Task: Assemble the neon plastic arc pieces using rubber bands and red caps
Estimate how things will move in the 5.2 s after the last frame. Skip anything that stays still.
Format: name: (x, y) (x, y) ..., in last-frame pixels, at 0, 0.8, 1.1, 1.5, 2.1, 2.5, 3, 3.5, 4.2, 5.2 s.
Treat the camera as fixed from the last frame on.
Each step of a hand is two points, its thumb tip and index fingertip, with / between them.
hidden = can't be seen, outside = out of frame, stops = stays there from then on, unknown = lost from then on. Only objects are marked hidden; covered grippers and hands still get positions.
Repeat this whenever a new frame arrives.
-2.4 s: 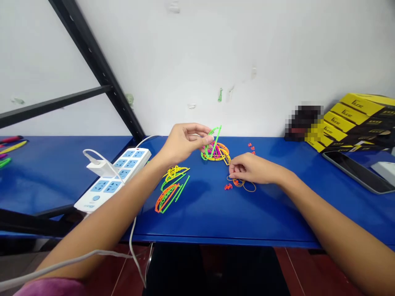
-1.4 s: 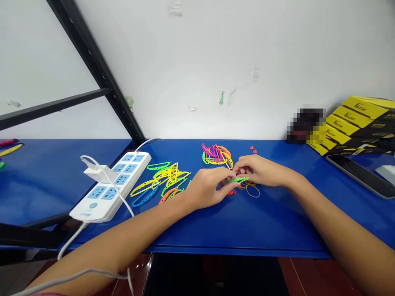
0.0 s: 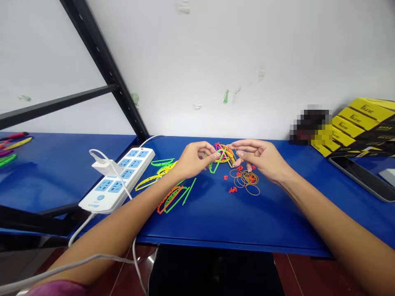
green plastic bow piece: (217, 161) (224, 162) (224, 163) (223, 163) (223, 159) (217, 151) (219, 152) (229, 151) hidden (243, 152)
left hand: (223, 155)/(217, 155) (228, 162)/(220, 161) (228, 161)/(220, 161) (229, 163)/(221, 163) (227, 156)/(217, 156) (222, 147)/(212, 150) (222, 149)/(214, 153) (200, 159)/(193, 158) (176, 167)/(172, 165) (223, 161)/(218, 154)
right hand: (235, 153)/(230, 147) (228, 159)/(226, 152) (227, 159)/(225, 152) (225, 160)/(222, 153) (226, 158)/(224, 146) (224, 159)/(221, 141) (223, 162)/(216, 147) (227, 154)/(231, 157) (236, 152)/(234, 155) (223, 170)/(221, 173)

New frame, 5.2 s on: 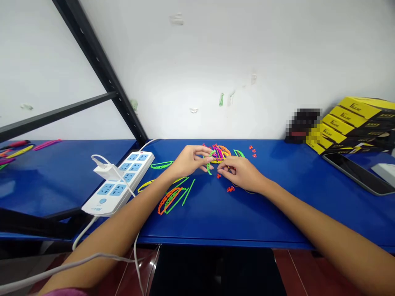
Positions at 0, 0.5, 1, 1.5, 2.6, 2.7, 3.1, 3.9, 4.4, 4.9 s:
green plastic arc piece: (209, 165) (211, 164) (212, 162) (214, 162) (214, 162) (215, 162) (215, 162) (217, 162) (214, 159) (212, 155)
tan rubber band: hidden hidden hidden hidden hidden (231, 169) (233, 161) (227, 165) hidden hidden
left hand: (220, 162)/(215, 155) (219, 160)/(212, 158) (218, 160)/(214, 158) (220, 163)/(218, 162) (219, 163)/(217, 161) (219, 163)/(218, 162) (218, 164)/(217, 163) (221, 166)/(220, 164) (220, 155)/(212, 154) (219, 152)/(212, 153)
right hand: (220, 171)/(219, 173) (218, 175)/(219, 175) (221, 162)/(223, 166) (223, 156)/(224, 158) (230, 170)/(231, 173) (230, 170)/(232, 173) (231, 156)/(234, 159) (223, 157)/(223, 159) (219, 164)/(220, 167) (216, 167)/(217, 168)

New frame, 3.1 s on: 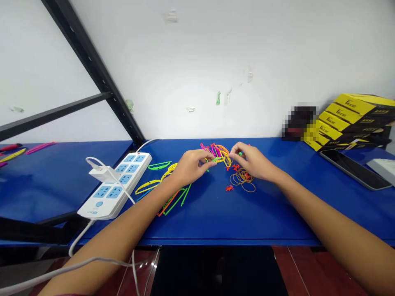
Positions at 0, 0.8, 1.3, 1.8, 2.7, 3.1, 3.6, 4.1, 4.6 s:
green plastic bow piece: (235, 151) (235, 151) (235, 151) (235, 151) (238, 154) (236, 154) (225, 143) (214, 157) (214, 157)
green plastic arc piece: (214, 161) (215, 162) (212, 159) (210, 154) (211, 160) (210, 158) (206, 154) (208, 161) (209, 163)
left hand: (217, 163)/(215, 162) (219, 165)/(218, 163) (218, 154)/(210, 153) (217, 151)/(210, 153) (216, 155)/(210, 154) (216, 153)/(209, 153) (213, 149)/(206, 149) (215, 153)/(208, 153) (216, 157)/(211, 156)
right hand: (229, 155)/(232, 158) (221, 156)/(221, 159) (218, 164)/(219, 166) (215, 166)/(216, 167) (237, 158)/(242, 156) (239, 160)/(241, 156) (233, 150)/(231, 147) (230, 169)/(234, 170) (237, 164)/(240, 166)

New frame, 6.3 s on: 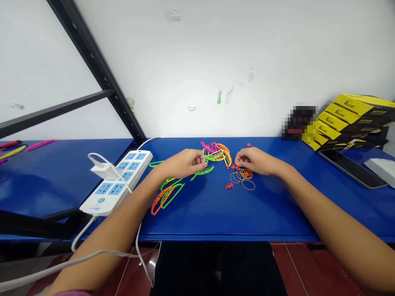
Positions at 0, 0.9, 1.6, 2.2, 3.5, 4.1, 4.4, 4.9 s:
green plastic arc piece: (203, 172) (203, 172) (203, 172) (203, 172) (210, 167) (218, 163) (220, 163) (267, 136)
green plastic stick: (196, 174) (217, 153) (220, 156) (222, 156) (234, 153) (225, 168) (224, 168) (271, 141)
small red cap: hidden (240, 157) (234, 154) (232, 155) (236, 140) (253, 134) (261, 131) (271, 128)
left hand: (206, 167)/(203, 169) (215, 163)/(214, 165) (216, 159)/(213, 163) (216, 160)/(214, 163) (211, 170)/(206, 170) (220, 160)/(215, 165) (225, 160)/(218, 162) (219, 162)/(216, 164)
right hand: (239, 163)/(238, 167) (240, 158)/(239, 161) (231, 153)/(233, 158) (230, 156)/(231, 158) (228, 149)/(232, 156) (218, 167)/(224, 169) (217, 167)/(225, 170) (267, 139)/(271, 144)

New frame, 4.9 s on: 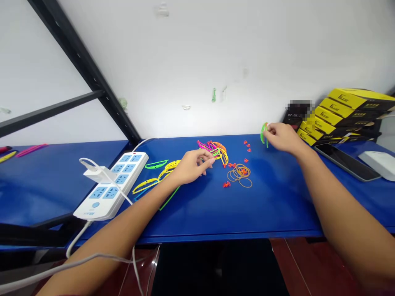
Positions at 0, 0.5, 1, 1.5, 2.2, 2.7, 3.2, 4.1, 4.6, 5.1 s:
green plastic arc piece: (263, 133) (272, 142) (276, 139) stops
green plastic stick: (267, 138) (270, 139) (273, 140) (278, 147) stops
yellow plastic bow piece: (173, 165) (173, 165) (173, 165) (181, 168) (188, 159) (213, 159) (214, 159) (214, 161) (211, 160) (198, 149)
small red cap: (267, 124) (273, 136) (269, 138) (266, 146) stops
small red cap: (228, 183) (228, 183) (228, 183) (227, 185) (221, 161) (223, 147) (223, 147) (223, 147) (219, 147) (201, 135)
left hand: (215, 161)/(212, 163) (191, 148)/(183, 153) (180, 166)/(173, 163) (183, 168)/(177, 166) (193, 155)/(192, 156) (218, 158)/(212, 159) (218, 159)/(212, 160) (220, 159)/(214, 161) (218, 157)/(212, 159) (202, 143)/(197, 148)
right hand: (263, 135)/(267, 141) (273, 141)/(278, 146) (274, 137)/(283, 136) (224, 183)/(229, 179) (222, 167)/(221, 167) (221, 147)/(223, 147) (220, 147)/(223, 149) (220, 147)/(224, 149) (220, 149)/(220, 149) (231, 149)/(229, 152)

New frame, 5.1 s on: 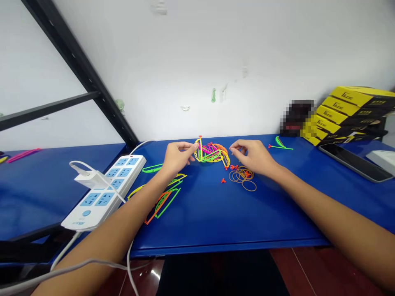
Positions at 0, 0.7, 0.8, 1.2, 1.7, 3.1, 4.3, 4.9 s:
yellow plastic bow piece: (176, 178) (176, 178) (175, 177) (178, 172) (207, 170) (207, 155) (207, 150) (207, 150)
left hand: (202, 145)/(198, 150) (186, 179)/(181, 173) (182, 181)/(180, 174) (191, 175)/(182, 173) (218, 172)/(212, 169) (213, 150)/(211, 152) (222, 167)/(220, 170) (221, 166)/(218, 162)
right hand: (233, 150)/(231, 153) (230, 165)/(236, 167) (230, 167)/(236, 168) (230, 163)/(234, 166) (219, 159)/(221, 161) (229, 160)/(233, 161) (234, 163)/(235, 165) (222, 156)/(222, 157)

